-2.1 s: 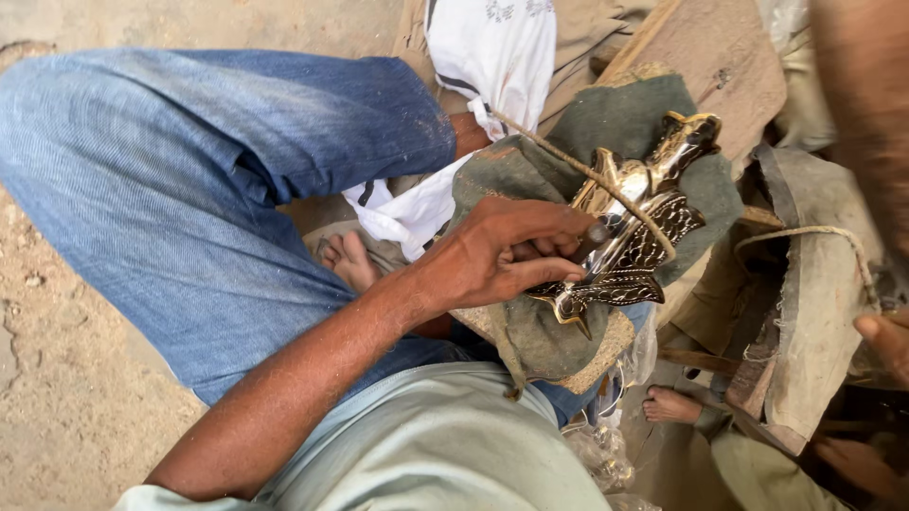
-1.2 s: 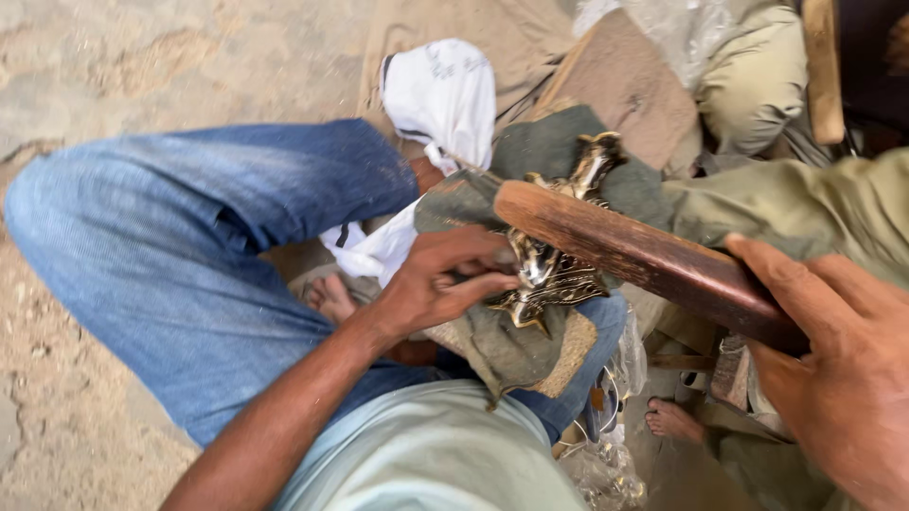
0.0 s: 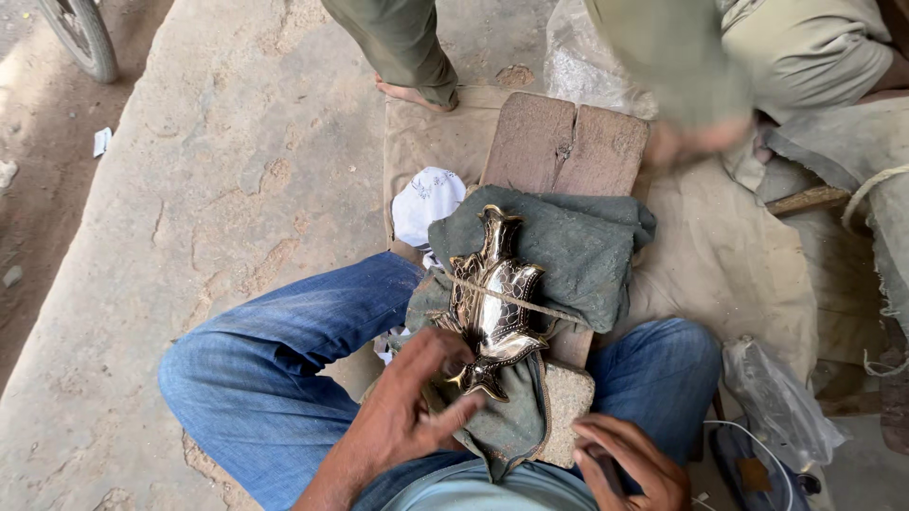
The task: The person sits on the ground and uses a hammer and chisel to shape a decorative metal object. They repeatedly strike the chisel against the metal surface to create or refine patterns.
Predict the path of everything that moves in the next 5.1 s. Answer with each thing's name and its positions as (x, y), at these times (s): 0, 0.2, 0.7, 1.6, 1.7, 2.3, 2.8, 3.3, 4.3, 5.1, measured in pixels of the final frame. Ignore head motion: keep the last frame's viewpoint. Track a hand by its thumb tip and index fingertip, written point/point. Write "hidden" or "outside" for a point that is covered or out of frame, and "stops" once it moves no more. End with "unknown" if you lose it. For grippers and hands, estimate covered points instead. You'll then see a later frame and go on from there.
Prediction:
wooden mallet stick: (605, 468) hidden hidden hidden hidden hidden hidden hidden hidden (668, 416)
small metal chisel: (452, 366) hidden hidden hidden hidden hidden hidden hidden (402, 329) (507, 264)
patterned metal ornament: (491, 302) (499, 306) (504, 291) (528, 300) (529, 288) (521, 343) (508, 356) stops
thin rope loop: (500, 297) (500, 297) (500, 297) (500, 297) (500, 297) (500, 297) (517, 350) (516, 358) (492, 391) (492, 391)
dark green cloth: (547, 277) (547, 277) (551, 271) (561, 275) (566, 263) (548, 298) (549, 286) stops
left hand: (466, 399)/(464, 360) (473, 410)/(487, 370) (480, 393)/(505, 357) (519, 421)/(542, 376) (519, 413)/(539, 366) (519, 459)/(519, 444) (463, 372)/(470, 345) (471, 372)/(464, 342) (433, 345)/(436, 329) (510, 291)/(509, 254)
right hand: (587, 450)/(587, 423) (566, 428)/(566, 394) (550, 404)/(551, 374) (571, 469)/(566, 429) (578, 451)/(560, 419) (553, 510)/(549, 493) (589, 450)/(591, 430) (542, 444)/(549, 419) (588, 381)/(588, 359) (626, 437)/(624, 432)

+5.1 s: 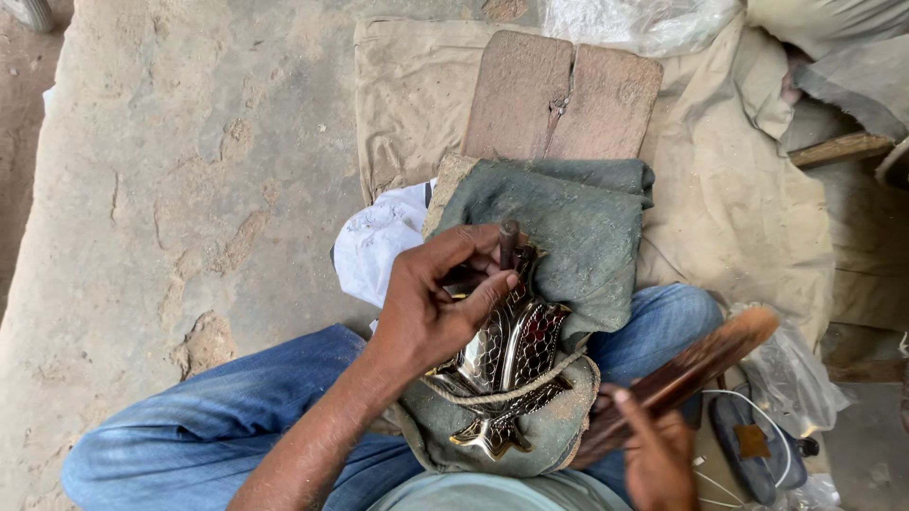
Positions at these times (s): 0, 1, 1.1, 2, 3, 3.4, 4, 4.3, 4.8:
wooden mallet stick: (675, 383) (750, 379) (811, 402) (738, 383) (779, 388) (804, 374) (862, 333) (898, 314) (873, 318)
small metal chisel: (508, 251) (578, 302) (580, 305) (581, 301) (576, 296) (575, 293) (573, 278) (569, 270) (553, 269)
left hand: (513, 286)/(512, 238) (558, 327)/(610, 288) (560, 328)/(612, 293) (552, 324)/(604, 281) (553, 318)/(603, 278) (554, 316)/(602, 271) (555, 304)/(592, 259) (551, 296)/(585, 253) (543, 295)/(569, 247)
right hand: (628, 403)/(626, 396) (692, 445)/(718, 413) (703, 432)/(733, 412) (717, 434)/(744, 408) (753, 443)/(768, 411) (765, 418)/(783, 407) (815, 420)/(833, 376) (833, 407)/(849, 374) (876, 383)/outside

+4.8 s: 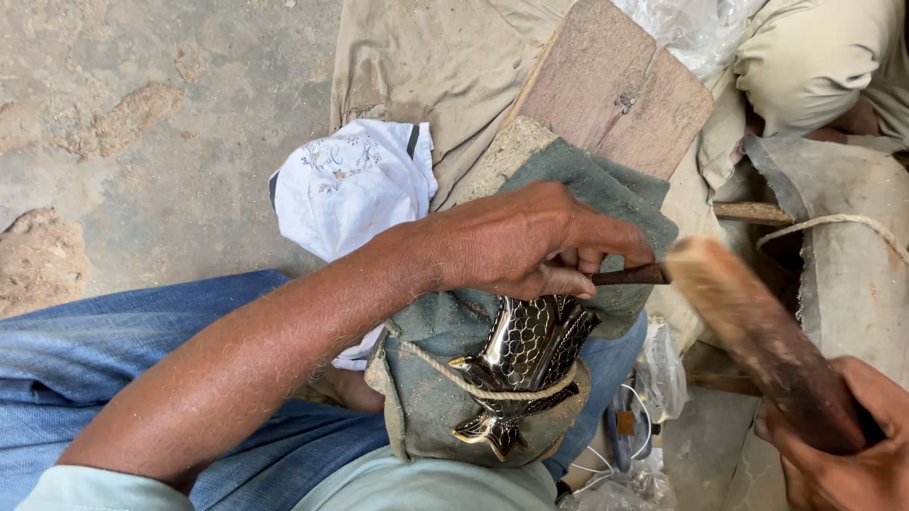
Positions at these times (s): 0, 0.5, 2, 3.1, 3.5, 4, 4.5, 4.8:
wooden mallet stick: (774, 348) (763, 314) (683, 265) (673, 192) (700, 136) (813, 55) (851, 39) (692, 203)
small metal chisel: (622, 275) (600, 246) hidden (481, 238) (492, 226) (488, 230) (480, 227) (487, 243)
left hand: (599, 298)/(653, 258) (582, 273)/(617, 224) (512, 268)/(487, 232) (504, 262)/(482, 233) (508, 259)/(488, 227) (504, 268)/(490, 213) (500, 266)/(487, 220) (510, 269)/(491, 232)
right hand: (762, 395)/(792, 375) (735, 383)/(765, 369) (804, 297)/(788, 191) (796, 220)/(786, 133) (824, 241)/(793, 155) (818, 278)/(811, 203) (798, 281)/(795, 218) (822, 273)/(802, 181)

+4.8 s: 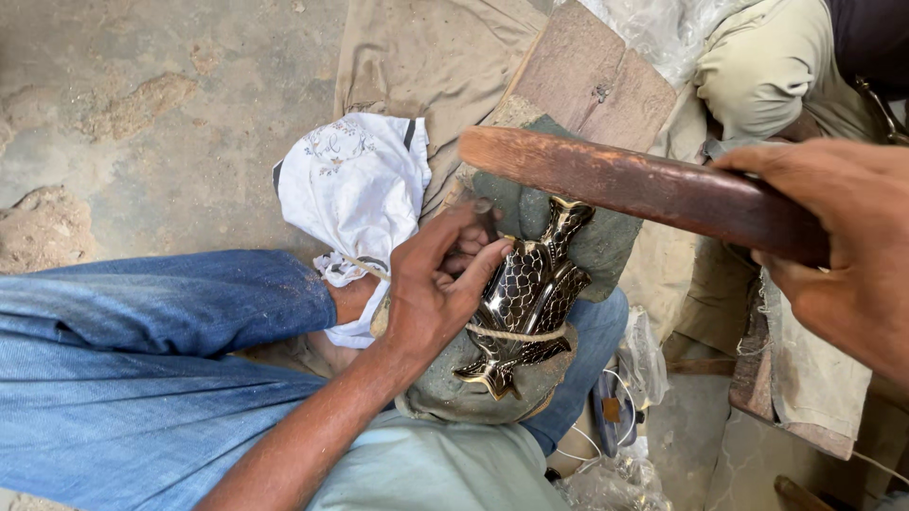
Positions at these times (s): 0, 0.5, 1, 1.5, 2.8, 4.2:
wooden mallet stick: (660, 192) (815, 278) (760, 369) (754, 395) (689, 443) (645, 238)
small metal chisel: (489, 224) (569, 214) (607, 226) (626, 249) (620, 296) (552, 248)
left hand: (509, 247)/(491, 214) (570, 246)/(571, 191) (593, 259)/(621, 203) (606, 278)/(651, 234) (597, 288)/(640, 285) (560, 266)/(554, 235)
right hand: (769, 246)/(746, 167) (735, 301)/(781, 250) (708, 381)/(738, 342) (686, 402)/(697, 349) (583, 449)/(615, 427) (749, 328)/(747, 269)

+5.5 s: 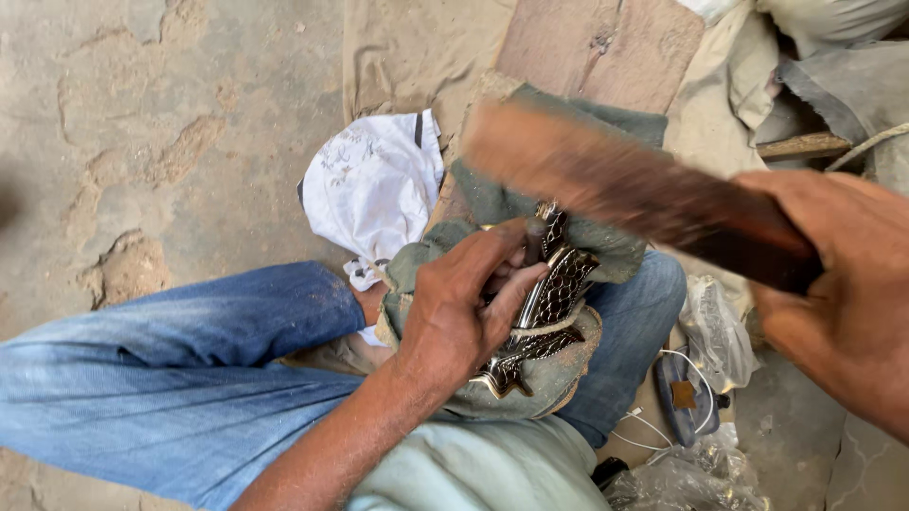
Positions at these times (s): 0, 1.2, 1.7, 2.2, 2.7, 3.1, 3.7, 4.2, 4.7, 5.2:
wooden mallet stick: (653, 199) (627, 208) (663, 172) (652, 196) (689, 237) (697, 263) (555, 273) (648, 369) (608, 367) (606, 366)
small metal chisel: (534, 244) (543, 245) (541, 243) (571, 235) (564, 272) (488, 355) (473, 392) (462, 386) (488, 300) (518, 272)
thin rope loop: (537, 331) (537, 331) (537, 331) (537, 331) (537, 331) (534, 345) (530, 360) (530, 365) (511, 370) (511, 370)
left hand: (543, 271)/(531, 224) (548, 275)/(535, 242) (546, 275)/(533, 237) (574, 272)/(565, 226) (571, 307)/(564, 267) (492, 370)/(494, 331) (492, 409)/(507, 359) (467, 390)/(493, 356) (490, 322)/(496, 293) (525, 306)/(525, 264)
right hand: (770, 285)/(743, 210) (733, 272)/(717, 206) (729, 277)/(721, 199) (660, 251)/(648, 191) (740, 269)/(750, 237) (629, 341)/(646, 306) (574, 339)/(593, 300) (600, 380)/(617, 366) (574, 388)/(589, 374) (572, 389)/(586, 378)

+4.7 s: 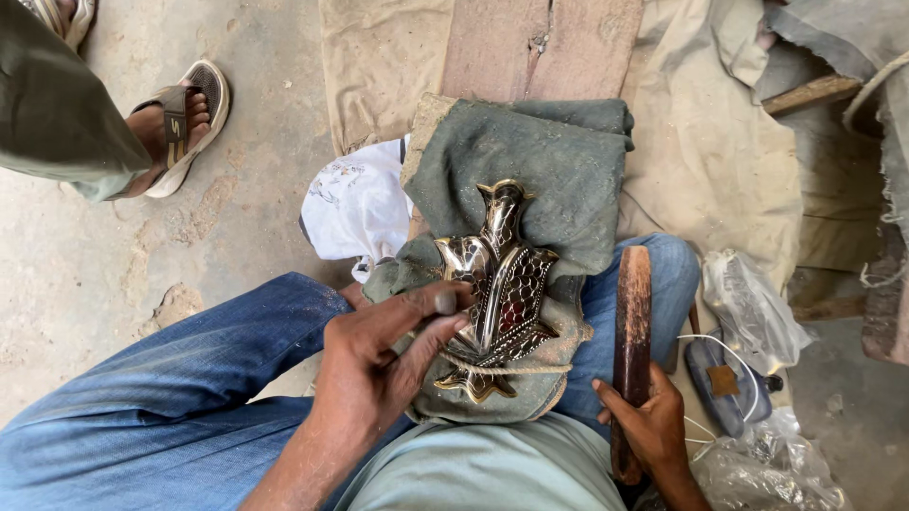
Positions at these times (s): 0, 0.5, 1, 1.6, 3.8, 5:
wooden mallet stick: (631, 358) (628, 356) (752, 293) (645, 234) hidden hidden
small metal chisel: (449, 305) (475, 273) (471, 259) (480, 273) hidden hidden
left hand: (454, 326)/(455, 297) (485, 306)/(481, 265) (489, 290)/(473, 242) (486, 303)/(471, 260) (545, 315)/(524, 284) outside/(454, 499)
right hand: (597, 383)/(613, 367) (595, 385)/(610, 372) (654, 365)/(679, 327) (756, 319)/(718, 259) (554, 292)/(555, 268) (615, 315)/(626, 293)

